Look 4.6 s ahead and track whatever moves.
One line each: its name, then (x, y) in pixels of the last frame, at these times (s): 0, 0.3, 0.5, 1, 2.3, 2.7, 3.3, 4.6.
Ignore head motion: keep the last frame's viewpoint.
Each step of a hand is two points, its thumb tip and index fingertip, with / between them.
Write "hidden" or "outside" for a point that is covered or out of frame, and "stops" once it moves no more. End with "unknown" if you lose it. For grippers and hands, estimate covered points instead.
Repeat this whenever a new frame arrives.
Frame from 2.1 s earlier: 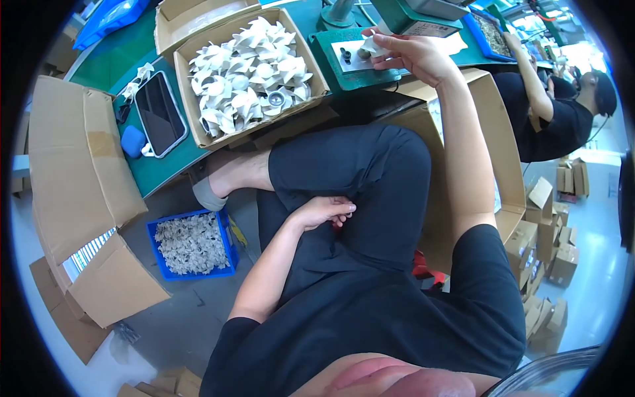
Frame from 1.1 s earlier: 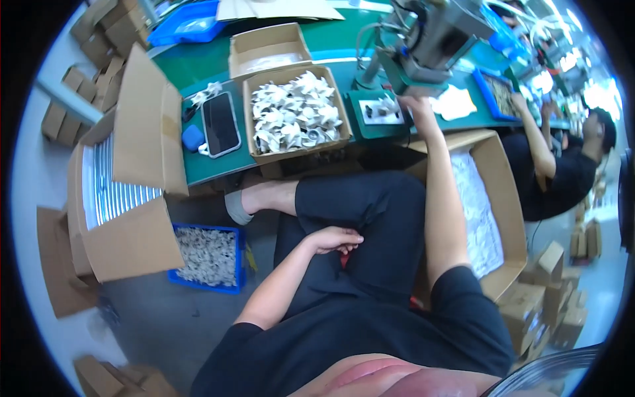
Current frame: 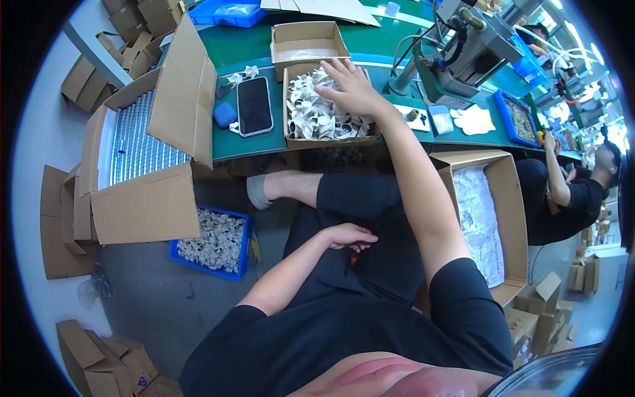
white plastic impeller: hidden hidden hidden hidden hidden (473, 196) (419, 111) (412, 115)
small metal ring: hidden hidden (364, 211) (424, 125) (406, 106) (406, 106) hidden hidden
left hand: (375, 238)/(373, 242) (368, 237)/(371, 240) (355, 210)/(365, 204) (356, 186)/(354, 176) (318, 149)/(311, 149) (318, 149)/(310, 149) (323, 148)/(315, 143) (321, 148)/(309, 137)
right hand: (324, 84)/(329, 62) (386, 137)/(381, 122) (377, 220)/(375, 205) (414, 133)/(421, 127) (442, 228)/(442, 223) (472, 194)/(468, 192) (416, 114)/(421, 103) (424, 106)/(424, 100)

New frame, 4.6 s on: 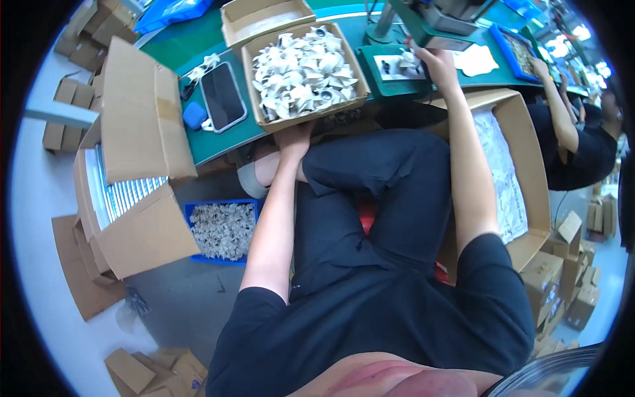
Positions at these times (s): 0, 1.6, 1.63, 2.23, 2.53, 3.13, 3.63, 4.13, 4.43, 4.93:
white plastic impeller: hidden hidden hidden hidden hidden (496, 127) (411, 60) stops
small metal ring: hidden (414, 70) (413, 61) (405, 55) (405, 55) (405, 55) hidden hidden hidden hidden
left hand: (314, 114)/(299, 106) (336, 130)/(339, 123) (333, 132)/(331, 126) (298, 137)/(287, 143) (305, 133)/(293, 140) (309, 135)/(293, 138) (309, 139)/(294, 135) (323, 136)/(306, 122) (313, 136)/(299, 128) (307, 130)/(294, 120)
right hand: (419, 50)/(418, 43) (400, 82)/(405, 76) (412, 65)/(418, 61) (496, 113)/(497, 113) (475, 190)/(474, 190) (490, 126)/(489, 120) (412, 46)/(409, 54) (424, 46)/(421, 51) (421, 39)/(422, 41) (419, 54)/(426, 44)

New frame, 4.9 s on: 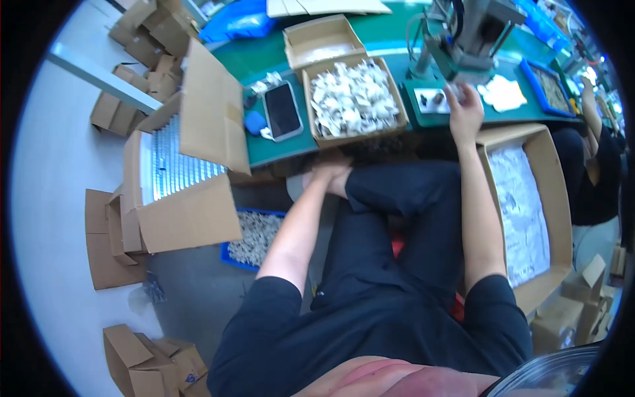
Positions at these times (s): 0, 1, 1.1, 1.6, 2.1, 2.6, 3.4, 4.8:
left hand: (351, 158)/(340, 148) (341, 211)/(346, 200) (285, 239)/(299, 221) (162, 154)/(158, 158) (166, 158)/(159, 162) (169, 168)/(160, 171) (171, 157)/(162, 164) (392, 202)/(394, 219)
right hand: (449, 95)/(456, 86) (499, 176)/(494, 181) (499, 169)/(494, 175) (499, 164)/(489, 170) (503, 164)/(493, 165) (504, 165)/(496, 166) (502, 170)/(493, 169) (448, 213)/(446, 198)

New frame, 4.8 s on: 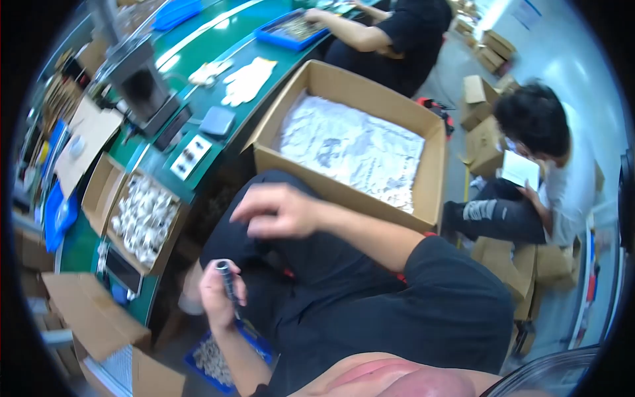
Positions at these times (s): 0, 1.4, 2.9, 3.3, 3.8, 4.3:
stack of metal rings: (229, 288) (250, 331) (250, 359) (263, 344) (259, 309) (253, 314)
small metal ring: hidden hidden (249, 177) (233, 144) (192, 145) (190, 144)
left hand: (210, 268)/(233, 271) (220, 314)/(242, 311) (225, 347)/(240, 340) (239, 332)/(253, 326) (243, 297)/(254, 296) (238, 301)/(249, 302)
right hand: (253, 228)/(242, 221) (252, 315)/(243, 316) (254, 177)/(247, 173) (239, 144)/(232, 138) (192, 147)/(197, 143) (343, 119)/(344, 118)

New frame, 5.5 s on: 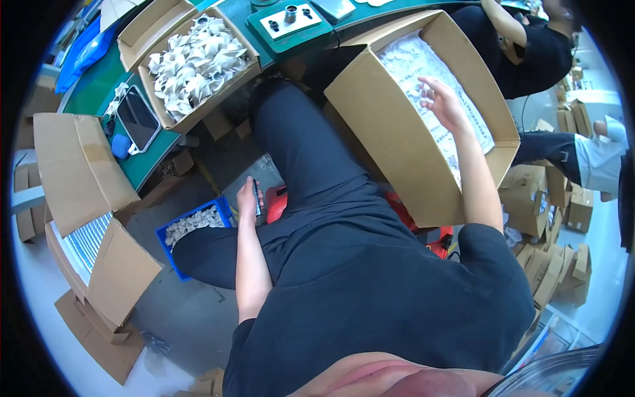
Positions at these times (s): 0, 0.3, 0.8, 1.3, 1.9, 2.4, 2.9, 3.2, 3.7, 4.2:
white plastic impeller: (425, 92) (372, 17) (312, 4) (300, 12) (302, 8) (300, 18) hidden hidden hidden hidden
stack of metal rings: (257, 198) (254, 195) (254, 199) (256, 195) (258, 193) (257, 204) (265, 199) (261, 203) (262, 203) (271, 251)
left hand: (249, 177)/(258, 184) (246, 176)/(256, 182) (245, 179)/(255, 185) (247, 175)/(257, 182) (252, 176)/(260, 184) (247, 187)/(259, 191) (254, 181)/(268, 184) (248, 178)/(269, 182) (253, 166)/(277, 172) (265, 226)/(280, 230)
right hand: (429, 84)/(421, 82) (362, 18)/(366, 3) outside (294, 1)/(296, 4) outside (292, 18)/(286, 7) (207, 39)/(201, 18) (248, 151)/(234, 143) (262, 133)/(257, 133) (275, 111)/(276, 110)

